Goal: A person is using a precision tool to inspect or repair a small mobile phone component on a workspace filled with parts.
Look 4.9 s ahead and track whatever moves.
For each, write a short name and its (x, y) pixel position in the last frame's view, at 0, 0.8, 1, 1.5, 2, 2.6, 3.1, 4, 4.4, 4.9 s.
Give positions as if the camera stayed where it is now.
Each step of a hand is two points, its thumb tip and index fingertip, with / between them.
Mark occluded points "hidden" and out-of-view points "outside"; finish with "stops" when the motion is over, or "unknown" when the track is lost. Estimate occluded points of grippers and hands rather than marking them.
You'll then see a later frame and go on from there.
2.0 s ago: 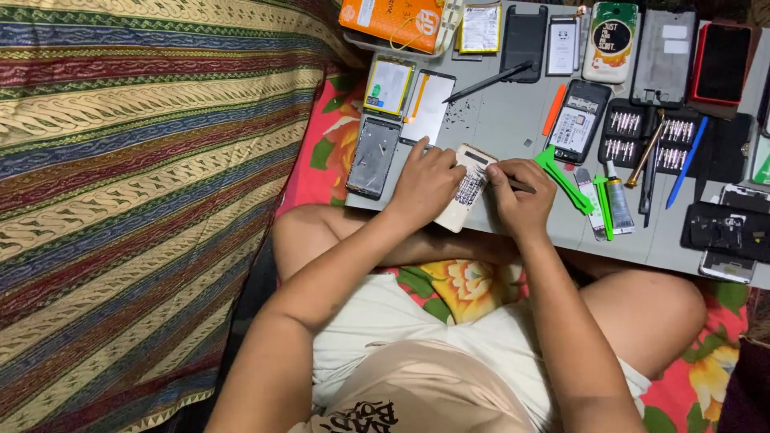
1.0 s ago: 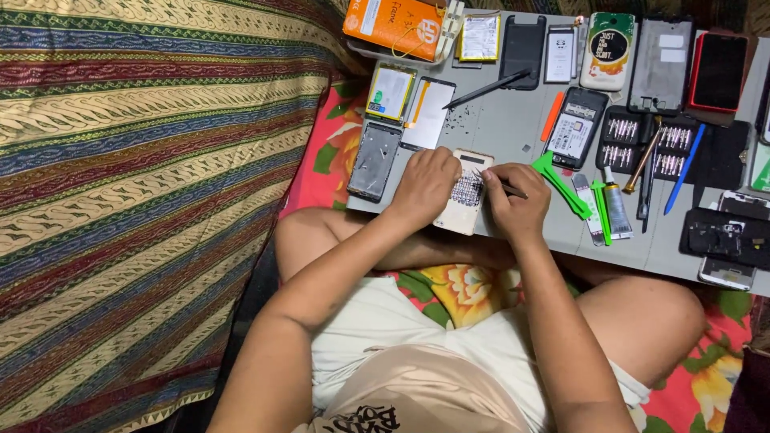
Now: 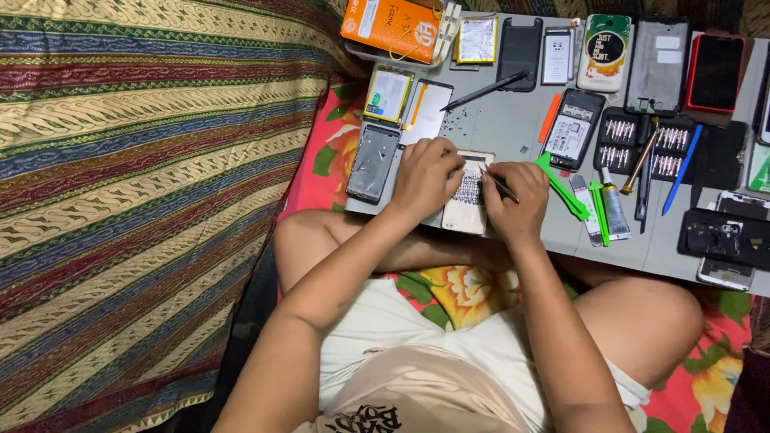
left hand: (459, 172)/(460, 166) (457, 172)/(457, 174) (456, 169)/(454, 173) (453, 172)/(449, 175) (458, 178)/(456, 174) (464, 195)/(458, 167) stops
right hand: (482, 174)/(488, 174) (484, 174)/(488, 174) (483, 174)/(488, 174) (484, 174)/(488, 174) (485, 175)/(492, 171) (478, 186)/(483, 186) (477, 187)/(483, 188) (475, 186)/(480, 189) (479, 182)/(484, 187) (480, 182)/(488, 185)

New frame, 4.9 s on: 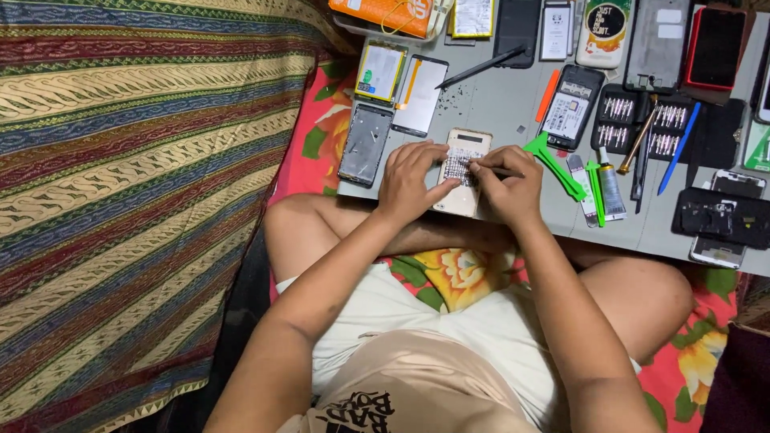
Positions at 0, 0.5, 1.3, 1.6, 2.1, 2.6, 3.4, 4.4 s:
black precision tweezers: (496, 171) (487, 176) (488, 177) (490, 178) (491, 166) (491, 161) (489, 158) (494, 151)

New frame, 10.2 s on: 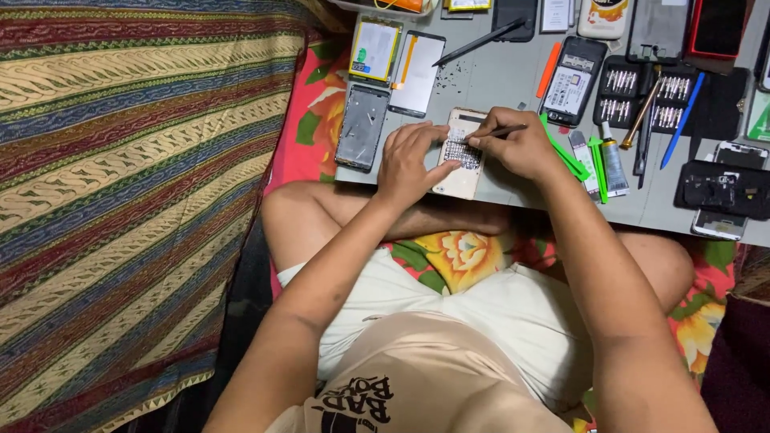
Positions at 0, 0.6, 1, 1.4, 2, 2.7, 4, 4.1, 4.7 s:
black precision tweezers: (497, 132) (497, 131) (501, 132) (501, 132) (503, 129) (501, 130) (496, 157) (497, 156) (498, 150)
left hand: (459, 163)/(445, 138) (459, 163)/(445, 138) (459, 163)/(445, 139) (460, 163)/(446, 139) (460, 163)/(445, 139) (459, 162)/(445, 138) (446, 143)/(446, 141) (444, 140)/(446, 140) (439, 138)/(444, 138)
right hand: (469, 143)/(477, 138) (470, 143)/(479, 138) (473, 146)/(484, 142) (475, 146)/(484, 141) (476, 143)/(486, 139) (473, 144)/(484, 139) (484, 132)/(484, 134) stops

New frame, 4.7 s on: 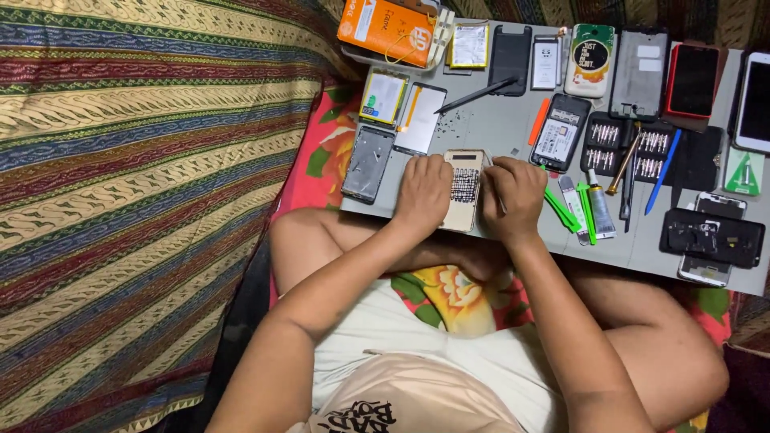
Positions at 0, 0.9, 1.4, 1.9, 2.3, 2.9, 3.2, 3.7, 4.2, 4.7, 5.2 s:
black precision tweezers: (497, 186) (490, 191) (489, 199) (490, 204) (489, 203) (490, 204) (490, 204) (491, 204) (492, 201) (503, 196) (503, 195)
left hand: (443, 173)/(447, 173) (447, 173)/(456, 168) (453, 171)/(457, 168) (449, 182)/(459, 175) (451, 178)/(462, 169) (444, 169)/(454, 162) (443, 156)/(449, 146) (445, 127)/(448, 116) (461, 150)/(465, 141) (455, 181)/(460, 166) (457, 185)/(471, 169)
right hand: (484, 169)/(487, 171) (481, 175)/(472, 167) (487, 175)/(470, 172) (490, 179)/(473, 174) (489, 179)/(473, 176) (487, 179)/(473, 178) (488, 177)/(474, 177) (489, 177)/(477, 176) (491, 174)/(478, 172) (501, 167)/(494, 153) (493, 165)/(489, 169)

